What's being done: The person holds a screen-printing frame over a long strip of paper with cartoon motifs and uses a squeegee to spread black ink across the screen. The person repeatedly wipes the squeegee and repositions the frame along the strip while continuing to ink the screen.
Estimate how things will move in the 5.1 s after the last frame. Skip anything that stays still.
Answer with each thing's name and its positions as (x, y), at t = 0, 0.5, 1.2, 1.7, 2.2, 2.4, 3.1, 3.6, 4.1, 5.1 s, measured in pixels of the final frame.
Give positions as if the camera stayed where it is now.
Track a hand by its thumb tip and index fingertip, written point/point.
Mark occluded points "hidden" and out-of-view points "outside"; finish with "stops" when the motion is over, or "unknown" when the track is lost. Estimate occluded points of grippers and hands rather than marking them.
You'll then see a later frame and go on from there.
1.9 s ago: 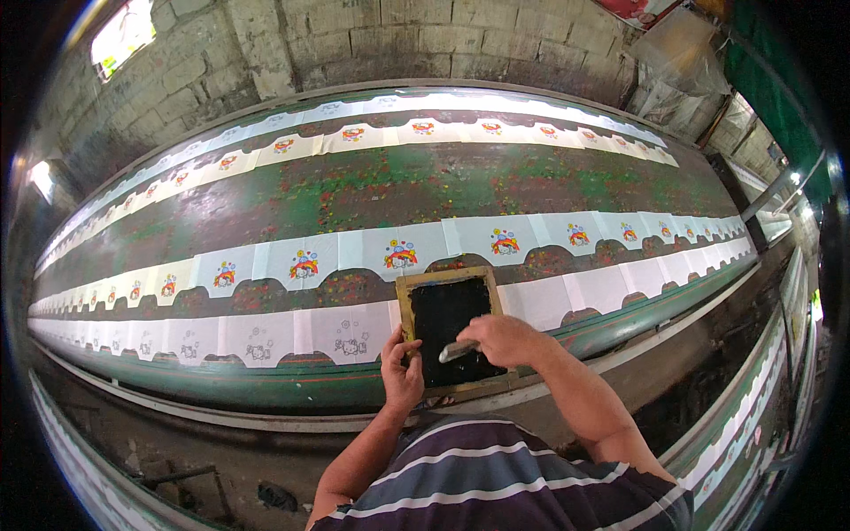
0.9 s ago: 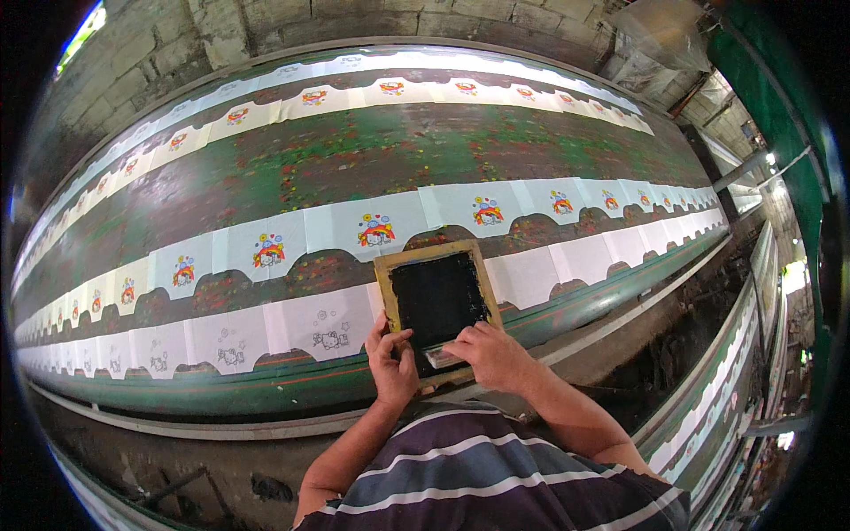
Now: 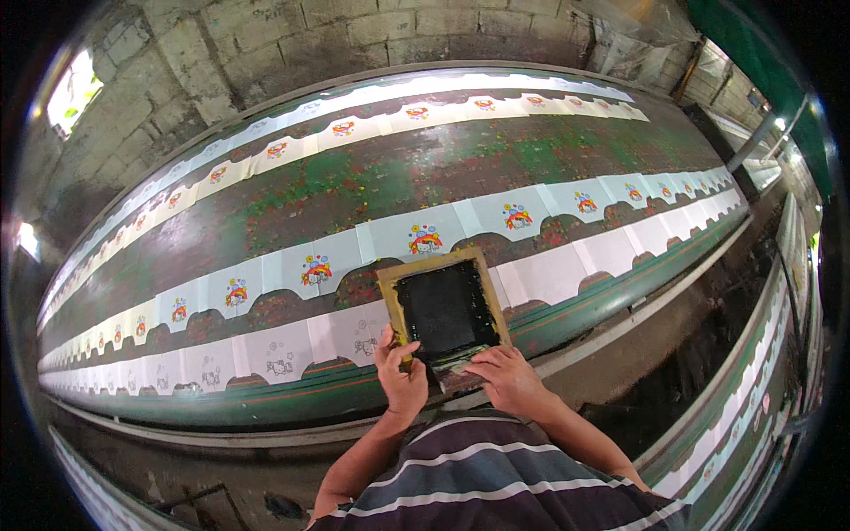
wooden screen-printing frame: (446, 321) (469, 317) (473, 320) (473, 318) (471, 318) (467, 314) (531, 290) (553, 284) (550, 286) (551, 296)
small squeegee: (458, 370) (481, 361) (466, 311) (455, 275) (476, 357) (472, 363) (546, 337) (569, 326) (570, 324) (536, 256)
left hand: (413, 363)/(416, 347) (433, 355)/(435, 338) (440, 352)/(440, 341) (438, 344)/(442, 336) (439, 348)/(439, 334) (436, 353)/(436, 335) (496, 332)/(501, 316) (516, 322)/(520, 307) (512, 324)/(514, 309) (515, 318)/(515, 301)
right hand: (485, 385)/(468, 368) (508, 370)/(492, 359) (492, 304)/(473, 304) (479, 278)/(458, 270) (497, 358)/(477, 350) (494, 369)/(475, 358) (568, 347)/(558, 334) (592, 333)/(582, 323) (591, 329)/(582, 319) (553, 254)/(537, 248)

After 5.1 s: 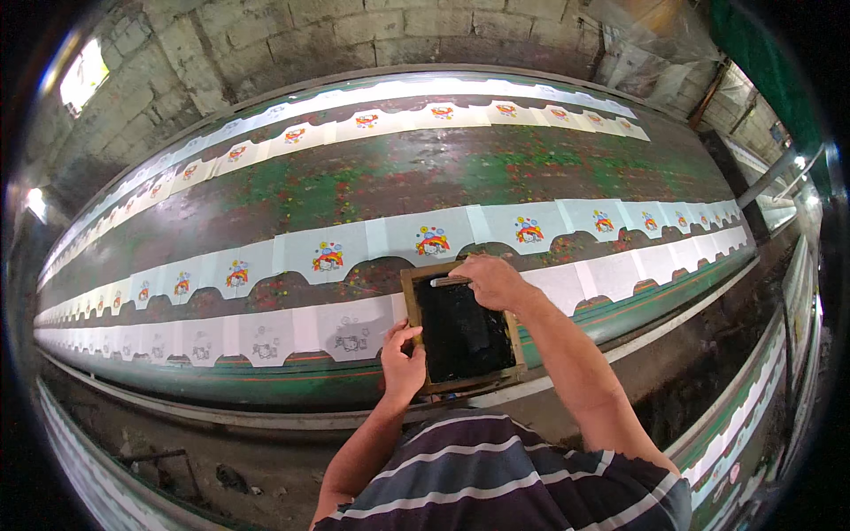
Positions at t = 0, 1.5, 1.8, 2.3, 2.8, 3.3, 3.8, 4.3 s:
wooden screen-printing frame: (464, 328) (542, 301) (549, 299) (544, 301) (547, 305) (541, 302) (547, 299) (586, 288)
small squeegee: (450, 281) (551, 343) (558, 341) (555, 340) (536, 261) (546, 311) (555, 343) (594, 329)
left hand: (418, 344)/(419, 327) (506, 334)/(512, 319) (512, 332)/(518, 317) (513, 332)/(517, 317) (510, 326)/(513, 311) (508, 328)/(513, 311) (512, 333)/(514, 315) (554, 321)/(562, 307)
right hand: (471, 282)/(454, 273) (575, 355)/(565, 341) (585, 350)/(574, 337) (577, 342)/(562, 334) (554, 265)/(539, 257) (567, 317)/(550, 306) (572, 352)/(559, 336) (612, 340)/(606, 322)

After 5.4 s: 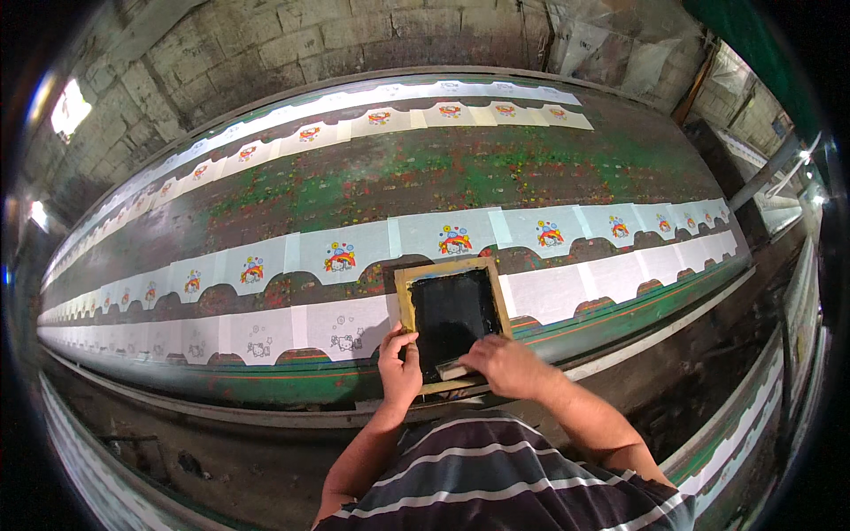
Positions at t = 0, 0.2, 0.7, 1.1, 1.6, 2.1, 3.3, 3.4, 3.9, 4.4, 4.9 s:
wooden screen-printing frame: (453, 324) (457, 325) (459, 327) (456, 325) (455, 323) (524, 308) (549, 304) (545, 305) (543, 311) (539, 307) (548, 304)
small squeegee: (456, 368) (452, 329) (447, 296) (453, 354) (453, 370) (529, 355) (556, 345) (557, 345) (533, 266) (543, 313) (553, 345)
left hand: (414, 350)/(415, 335) (414, 347)/(413, 331) (416, 347)/(416, 330) (418, 349)/(416, 333) (417, 359)/(420, 340) (484, 346)/(490, 330) (514, 340)/(519, 324) (515, 340)/(520, 324) (503, 335)/(510, 320) (505, 334)/(512, 320) (509, 339)/(514, 321)
right hand: (482, 370)/(465, 358) (479, 325)/(462, 319) (472, 303)/(453, 292) (480, 367)/(459, 350) (478, 385)/(466, 366) (553, 368)/(542, 352) (575, 348)/(561, 341) (577, 340)/(563, 336) (551, 270)/(538, 263) (563, 316)/(547, 308) (569, 353)/(557, 341)

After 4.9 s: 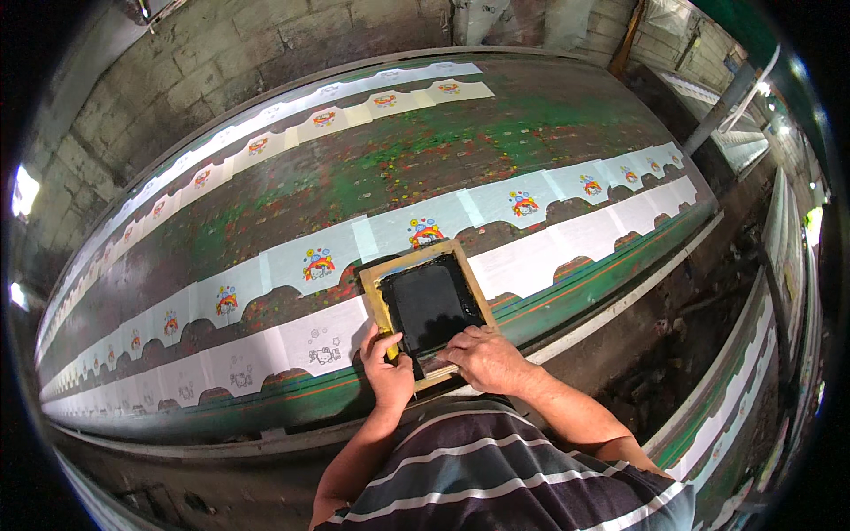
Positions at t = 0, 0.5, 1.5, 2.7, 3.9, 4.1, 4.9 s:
wooden screen-printing frame: (432, 313) (491, 288) (521, 275) (519, 279) (587, 246) stops
small squeegee: (438, 361) (509, 336) (539, 322) (532, 309) (605, 283) (607, 280) (608, 276)
left hand: (400, 355)/(398, 337) (459, 335)/(464, 317) (492, 320)/(492, 304) (491, 313)/(491, 299) (564, 285)/(568, 268) stops
right hand: (460, 368)/(444, 356) (536, 345)/(517, 331) (560, 323)/(541, 316) (555, 311)/(534, 304) (622, 288)/(614, 278) stops

